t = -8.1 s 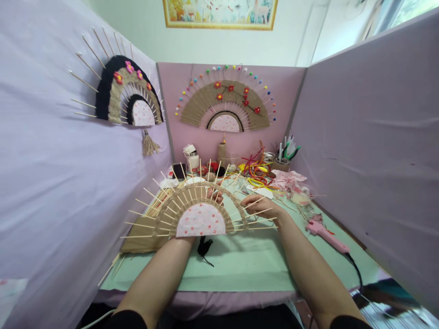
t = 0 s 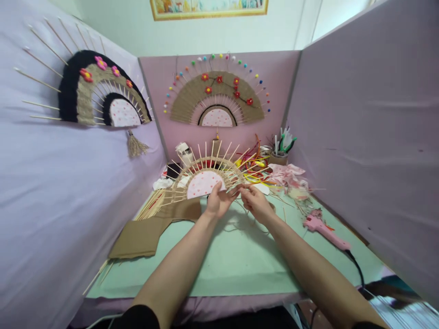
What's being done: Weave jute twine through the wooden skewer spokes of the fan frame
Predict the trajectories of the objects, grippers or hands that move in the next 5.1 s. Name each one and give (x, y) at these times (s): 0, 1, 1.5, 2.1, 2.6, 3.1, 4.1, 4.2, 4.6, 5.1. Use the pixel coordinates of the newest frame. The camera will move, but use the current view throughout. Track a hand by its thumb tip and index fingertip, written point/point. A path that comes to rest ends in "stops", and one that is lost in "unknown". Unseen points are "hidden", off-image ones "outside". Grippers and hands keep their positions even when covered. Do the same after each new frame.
skewer fan frame with polka-dot center: (205, 178) (193, 180) (188, 179) (184, 181) (193, 184) (197, 183) (189, 182) (189, 183) (192, 183) (211, 186)
jute twine: (246, 205) (252, 214) (245, 214) (255, 207) (257, 209) (249, 203) (258, 207) (259, 207) (259, 207) (257, 198)
left hand: (222, 181)/(232, 177) (214, 193)/(220, 190) (209, 194)/(216, 184) (209, 191)/(214, 181) (211, 193)/(220, 186) (215, 200)/(227, 190) (212, 198)/(222, 186) (212, 198)/(221, 186) (214, 200)/(225, 189) (229, 212)/(244, 203)
right hand: (240, 188)/(239, 188) (234, 205)/(229, 206) (240, 203)/(237, 205) (259, 195)/(260, 200) (228, 215)/(232, 220) (245, 193)/(244, 195) unknown

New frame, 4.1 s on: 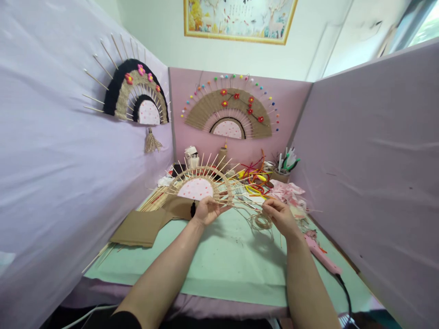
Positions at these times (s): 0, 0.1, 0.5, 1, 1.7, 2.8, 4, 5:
skewer fan frame with polka-dot center: (198, 184) (197, 184) (200, 184) (217, 190) (212, 187) (208, 183) (221, 192) (212, 185)
left hand: (216, 202)/(227, 192) (216, 202)/(226, 192) (218, 204)/(230, 195) (231, 217)/(246, 211) (226, 212)/(241, 203) (222, 209)/(235, 198) (229, 221)/(245, 208) (220, 213)/(237, 200)

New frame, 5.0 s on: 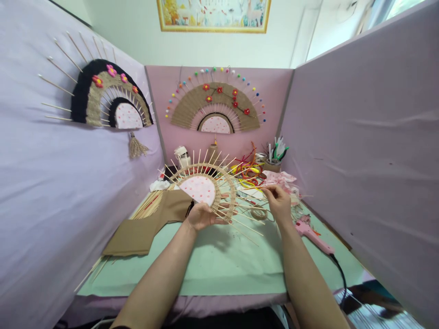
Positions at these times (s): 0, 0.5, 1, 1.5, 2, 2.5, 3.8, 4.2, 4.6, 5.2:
skewer fan frame with polka-dot center: (201, 185) (204, 186) (217, 194) (220, 195) (220, 189) (218, 191) (208, 200) (210, 199) (209, 200) (200, 186)
jute twine: (257, 209) (258, 209) (253, 203) (251, 203) (250, 209) (243, 210) (230, 210) (230, 209) (228, 210) (225, 210)
left hand: (211, 212)/(228, 196) (208, 215)/(228, 202) (211, 212)/(229, 212) (209, 202)/(223, 208) (205, 191)/(223, 194) (222, 206)/(218, 194) (214, 210)/(218, 202) (208, 212)/(216, 203) (202, 203)/(215, 204) (203, 200)/(206, 191)
right hand: (263, 189)/(263, 190) (260, 190)/(259, 191) (251, 193)/(252, 196) (250, 193)/(250, 197) (252, 192)/(249, 192) (242, 195)/(238, 193) (228, 207)/(224, 203) (229, 205)/(226, 202) (226, 209)/(222, 206) (224, 213)/(223, 209)

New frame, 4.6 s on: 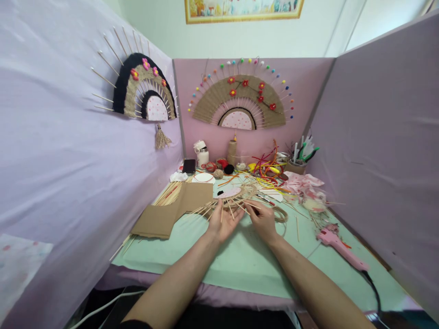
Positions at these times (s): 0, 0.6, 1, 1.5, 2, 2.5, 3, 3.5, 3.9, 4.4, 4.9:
skewer fan frame with polka-dot center: (229, 195) (221, 180) (217, 169) (213, 168) (221, 170) (244, 181) (236, 178) (229, 176) (226, 175) (228, 177) (222, 176)
jute twine: (248, 207) (246, 206) (246, 200) (244, 202) (247, 201) (261, 210) (258, 210) (256, 209) (255, 209) (255, 208) (252, 205)
left hand: (222, 197)/(235, 199) (224, 194)/(226, 185) (216, 184)/(219, 175) (213, 185)/(215, 176) (216, 187)/(223, 179) (229, 198)/(241, 193) (229, 200)/(234, 189) (224, 196)/(229, 185) (223, 195)/(228, 185) (225, 197)/(229, 188) (221, 194)/(225, 185)
right hand: (247, 205)/(242, 202) (244, 209)/(243, 205) (242, 210)/(241, 214) (242, 216)/(241, 219) (249, 203)/(247, 207) (256, 198)/(254, 201) (257, 198)/(256, 203) stops

